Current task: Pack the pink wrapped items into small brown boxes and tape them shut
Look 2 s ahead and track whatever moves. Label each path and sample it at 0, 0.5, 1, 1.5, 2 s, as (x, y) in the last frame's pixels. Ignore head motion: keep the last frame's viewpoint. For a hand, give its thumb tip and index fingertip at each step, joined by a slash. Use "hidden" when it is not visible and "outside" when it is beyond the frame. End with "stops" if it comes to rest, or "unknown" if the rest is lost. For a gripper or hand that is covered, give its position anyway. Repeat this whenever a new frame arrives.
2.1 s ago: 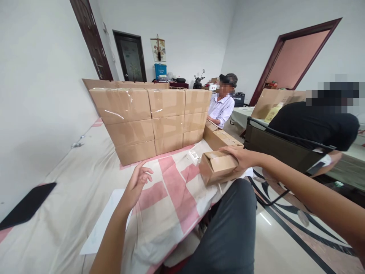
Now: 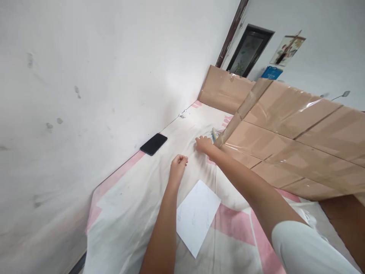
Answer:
teal and yellow packet: (215, 135) (215, 133) (214, 132) (205, 130) (184, 136)
left hand: (187, 158)/(186, 162) (190, 161)/(190, 167) (193, 163)/(191, 168) (194, 163)/(192, 170) (190, 163)/(190, 167)
right hand: (197, 146)/(196, 141) (205, 148)/(207, 143) (201, 143)/(204, 142) (202, 135)/(201, 134) (190, 145)/(188, 146)

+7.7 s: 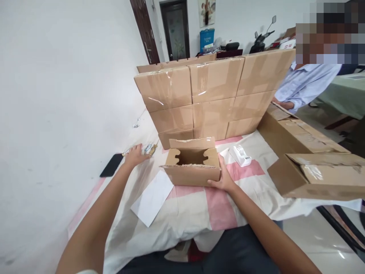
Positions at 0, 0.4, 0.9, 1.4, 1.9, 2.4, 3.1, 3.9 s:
teal and yellow packet: (148, 150) (149, 149) (148, 147) (150, 133) (205, 164) (213, 177) (226, 197) (226, 197)
small brown box with torn flaps: (193, 165) (187, 167) (186, 167) (184, 170) (187, 175) (187, 173) (191, 175) (200, 191)
left hand: (149, 156)/(144, 146) (148, 155)/(148, 143) (143, 152)/(144, 142) (144, 133)/(134, 114) (191, 164)/(195, 149) (193, 180)/(195, 177) (189, 175)/(184, 177) (193, 184)/(188, 190)
right hand: (206, 183)/(215, 154) (204, 186)/(211, 156) (203, 187)/(210, 157) (202, 189)/(210, 157) (202, 191)/(210, 158) (202, 193)/(210, 160) (215, 190)/(212, 165) (225, 208)/(223, 189)

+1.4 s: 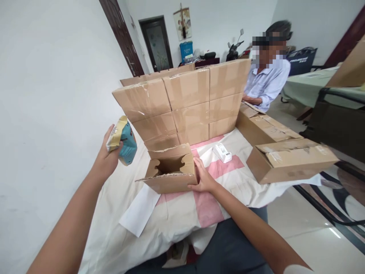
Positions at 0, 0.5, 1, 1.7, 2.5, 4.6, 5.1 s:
teal and yellow packet: (123, 141) (177, 162) (185, 172) (198, 187) (198, 187) hidden hidden
small brown box with torn flaps: (170, 172) (173, 177) (173, 174) (176, 176) (183, 190) (189, 175) (189, 175)
left hand: (123, 142)/(113, 126) (171, 165)/(176, 151) (180, 181)/(183, 178) (174, 176)/(171, 179) (175, 183)/(173, 191) (189, 186)/(185, 175) (188, 187)/(184, 175)
right hand: (188, 188)/(193, 157) (189, 190)/(193, 158) (189, 192)/(193, 159) (200, 187)/(195, 164) (208, 201)/(205, 184) (226, 144)/(228, 149) (225, 148)/(227, 151)

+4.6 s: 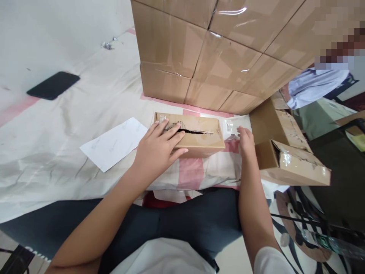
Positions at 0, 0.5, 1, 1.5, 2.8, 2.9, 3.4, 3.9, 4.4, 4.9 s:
small brown box with torn flaps: (191, 135) (190, 135) (189, 135) (190, 136) (189, 136) (190, 135) (187, 134) (185, 132) (182, 131) (184, 126)
right hand: (239, 125)/(236, 130) (232, 128)/(233, 132) (236, 127)/(236, 132) (232, 128)/(233, 133) (229, 125)/(232, 131) (229, 126)/(232, 131) (228, 130)/(232, 134) (231, 130)/(236, 132) (234, 131)/(237, 139) (229, 131)/(238, 140)

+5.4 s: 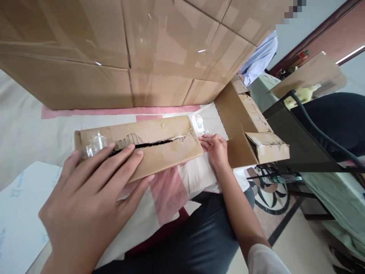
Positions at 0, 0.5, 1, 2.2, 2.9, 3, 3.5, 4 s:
small brown box with torn flaps: (141, 150) (144, 148) (146, 147) (151, 152) (147, 146) (150, 149) (144, 149) (144, 149)
small white tape dispenser: (198, 124) (201, 126) (202, 129) (210, 136) (212, 139) (212, 137) (212, 133) (207, 124)
left hand: (144, 177)/(144, 152) (147, 171)/(145, 154) (148, 170)/(148, 153) (152, 172)/(144, 152) (140, 161)/(137, 142) (147, 163)/(146, 148) (214, 140)/(214, 130) (211, 135)/(208, 122)
right hand: (208, 137)/(213, 145) (208, 135)/(215, 145) (210, 138)/(216, 147) (207, 143)/(209, 151) (207, 146)/(206, 154) (207, 146)/(206, 153) (209, 148)/(204, 150) (201, 149)/(200, 153)

